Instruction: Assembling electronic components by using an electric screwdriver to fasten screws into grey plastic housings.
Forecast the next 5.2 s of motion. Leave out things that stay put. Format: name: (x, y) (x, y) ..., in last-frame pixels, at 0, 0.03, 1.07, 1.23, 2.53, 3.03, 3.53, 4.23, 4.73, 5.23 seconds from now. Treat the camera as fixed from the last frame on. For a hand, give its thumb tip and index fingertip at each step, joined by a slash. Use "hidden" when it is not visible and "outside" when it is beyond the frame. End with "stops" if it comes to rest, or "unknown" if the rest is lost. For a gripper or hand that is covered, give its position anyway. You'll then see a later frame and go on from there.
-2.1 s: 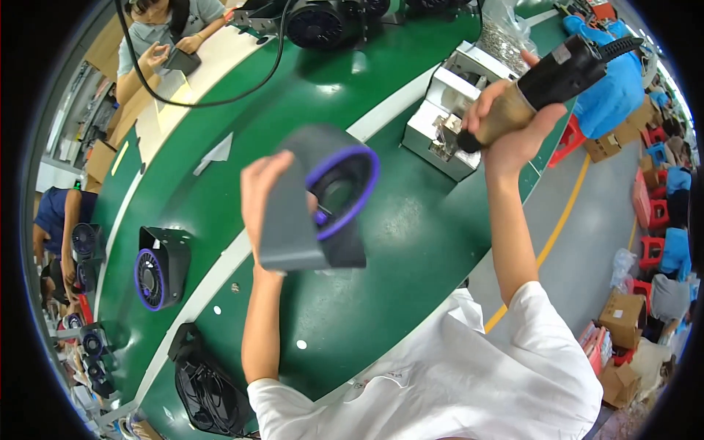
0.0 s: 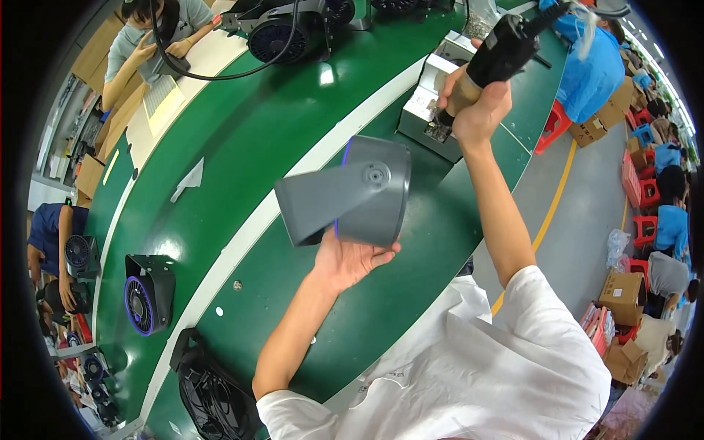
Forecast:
black electric screwdriver with taped grip: (486, 68) (483, 68) (385, 65) (405, 67) (423, 117) (511, 94) (457, 67) (431, 57) (446, 56) (493, 54)
grey fan with purple ring and bracket: (352, 192) (350, 191) (343, 199) (341, 198) (192, 162) stops
grey fan with purple ring and bracket: (284, 37) (284, 37) (284, 37) (284, 37) (252, 65) (263, 83) (362, 199) (373, 194) (391, 175) (405, 162)
left hand: (343, 201)/(386, 211) (343, 201)/(387, 214) (344, 207)/(391, 212) (337, 199)/(381, 207) (238, 60)/(222, 52) (235, 99)/(210, 86) (366, 217)/(361, 178) (384, 202)/(382, 159) (392, 189)/(390, 144) (372, 171)/(413, 177)
right hand: (518, 78)/(473, 36) (510, 81)/(469, 36) (464, 27)/(313, 41) (495, 47)/(332, 51) (444, 129)/(401, 107) (540, 102)/(481, 63) (493, 73)/(447, 38) (464, 0)/(369, 26) (508, 35)/(382, 27) (515, 54)/(478, 30)

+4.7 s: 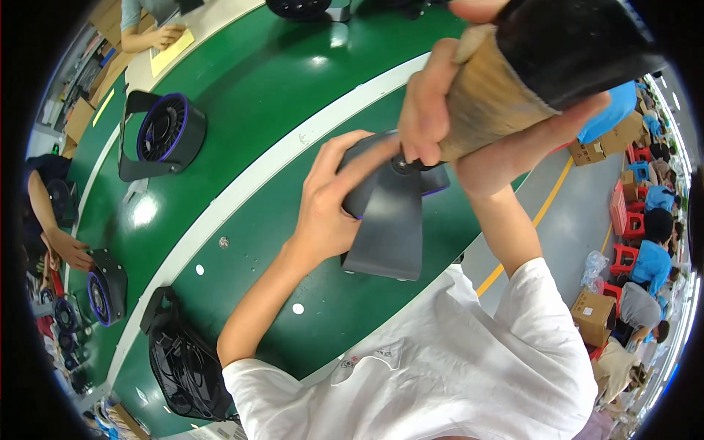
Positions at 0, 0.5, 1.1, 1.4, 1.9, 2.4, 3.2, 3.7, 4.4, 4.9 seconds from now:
black electric screwdriver with taped grip: (523, 77) (540, 67) (541, 29) (531, 31) (536, 33) (517, 87) (496, 103) (590, 106) (583, 51) (575, 42)
grey fan with purple ring and bracket: (392, 198) (410, 168) (397, 151) (397, 151) (396, 154) (258, 85) (193, 114) stops
grey fan with purple ring and bracket: (303, 8) (303, 8) (303, 8) (303, 8) (303, 8) (303, 8) (287, 9) (301, 23) (435, 153) (443, 156)
left hand: (388, 196)/(397, 148) (367, 165)/(413, 177) (377, 162)/(421, 183) (380, 161)/(422, 179) (380, 154)/(426, 169) (219, 67)/(223, 74) outside (276, 22)/(247, 4) (437, 160)/(450, 111) (443, 159)/(455, 108)
right hand: (616, 92)/outside (568, 78)/(528, 33) (615, 29)/outside (608, 31)/outside (593, 48)/outside (545, 89)/(497, 60) (464, 122)/(474, 84) (563, 90)/(574, 74) (549, 41)/(549, 18) (537, 33)/(531, 27)

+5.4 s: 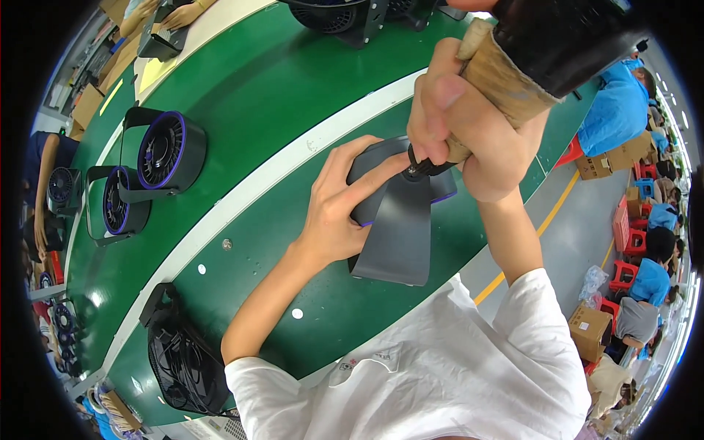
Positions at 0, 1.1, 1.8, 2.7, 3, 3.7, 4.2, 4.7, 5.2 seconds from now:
black electric screwdriver with taped grip: (523, 66) (602, 90) (552, 95) (498, 122) (487, 128) (512, 130) (519, 79) (526, 50) (492, 47)
grey fan with purple ring and bracket: (399, 202) (390, 187) (387, 193) (242, 99) (207, 110) stops
grey fan with purple ring and bracket: (336, 14) (336, 14) (336, 14) (336, 14) (336, 14) (282, 35) (383, 152) (402, 165) (413, 164)
left hand: (394, 205)/(407, 154) (379, 200)/(415, 219) (382, 205)/(412, 219) (210, 91)/(209, 94) (210, 36)/(202, 21) (257, 39)/(241, 15) (370, 154)/(378, 110) (402, 171)/(408, 117) (409, 166)/(416, 112)
right hand: (439, 81)/(423, 27) (559, 80)/(538, 59) (479, 103)/(487, 11) (464, 125)/(480, 94) (447, 138)/(461, 105) (537, 147)/(487, 95) (541, 93)/(509, 54) (608, 69)/outside (570, 40)/outside

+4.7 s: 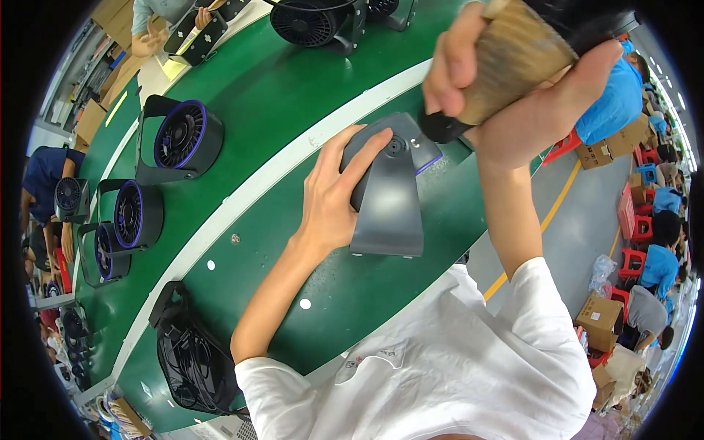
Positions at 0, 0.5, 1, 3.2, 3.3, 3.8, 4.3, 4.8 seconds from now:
black electric screwdriver with taped grip: (526, 44) (477, 43) (555, 50) (503, 80) (497, 77) (501, 81) (567, 64) (540, 42)
grey fan with purple ring and bracket: (389, 181) (402, 177) (393, 157) (251, 89) (239, 92) (275, 64) stops
grey fan with purple ring and bracket: (316, 20) (316, 20) (316, 20) (316, 20) (316, 20) outside (430, 7) (458, 139)
left hand: (388, 190)/(389, 132) (397, 183)/(399, 124) (383, 144)/(375, 124) (190, 97)/(195, 95) (179, 97)/(183, 91) (279, 17)/(268, 0) (304, 41)/(286, 16) (443, 151)/(455, 110)
right hand: (636, 70)/outside (587, 28)/outside (604, 78)/(536, 8) (525, 86)/(484, 69) (522, 86)/(481, 70) (523, 86)/(479, 71) (593, 80)/(551, 36) (576, 44)/(523, 12)

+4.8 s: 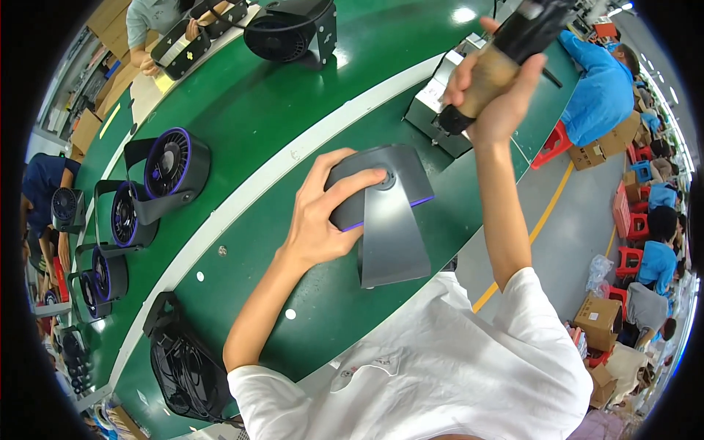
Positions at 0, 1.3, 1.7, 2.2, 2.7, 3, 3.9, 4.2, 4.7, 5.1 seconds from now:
black electric screwdriver with taped grip: (500, 60) (533, 56) (492, 54) (484, 30) (478, 34) (472, 29) (475, 102) (477, 105) (529, 59) (503, 48)
grey fan with purple ring and bracket: (385, 203) (383, 181) (376, 150) (381, 148) (378, 142) (383, 139) (210, 105) stops
grey fan with purple ring and bracket: (289, 33) (289, 33) (289, 33) (289, 33) (289, 33) (289, 33) (289, 33) (292, 31) (334, 35) (432, 150)
left hand: (371, 216)/(378, 170) (351, 185)/(376, 170) (360, 169)/(400, 183) (368, 167)/(412, 184) (365, 165)/(408, 176) (366, 164)/(409, 176) (205, 54)/(200, 31) (241, 46)/(235, 25) (252, 62)/(238, 37) (405, 159)/(416, 116)
right hand: (553, 60)/(479, 20) (585, 77)/(507, 19) (537, 58)/(480, 25) (557, 0)/outside (565, 28)/outside (562, 21)/outside (445, 119)/(457, 88) (446, 122)/(457, 89) (492, 64)/(506, 44) (478, 54)/(489, 36)

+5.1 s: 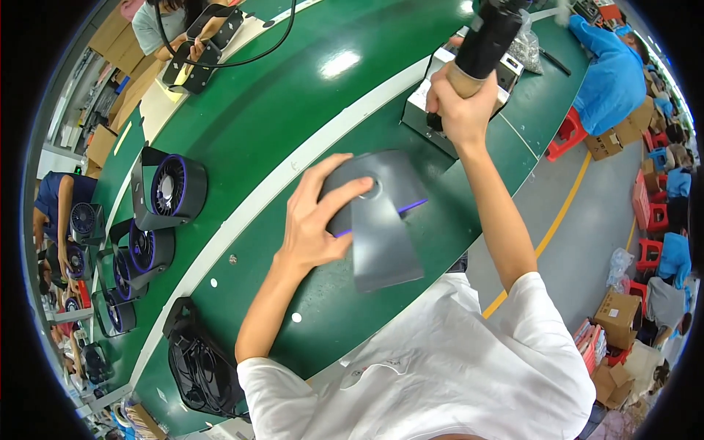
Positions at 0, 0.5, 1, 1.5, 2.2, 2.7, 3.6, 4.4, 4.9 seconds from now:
black electric screwdriver with taped grip: (475, 57) (426, 58) (425, 64) (499, 38) (446, 15) (398, 35) (390, 79) (397, 79) (398, 77)
grey fan with purple ring and bracket: (378, 211) (380, 213) (388, 207) (378, 190) (363, 168) (367, 164) (211, 138) stops
left hand: (360, 213)/(361, 170) (359, 219)/(366, 169) (368, 214)/(376, 166) (352, 181)/(371, 175) (354, 177)/(400, 190) (356, 172)/(396, 181) (188, 179)/(191, 175) (381, 200)/(451, 179) (366, 185)/(413, 155)
right hand: (441, 72)/(456, 43) (361, 88)/(370, 90) (353, 108)/(361, 103) (455, 47)/(470, 17) outside (348, 72)/(355, 53) (368, 102)/(371, 64) (367, 102)/(385, 60) (367, 101)/(387, 58)

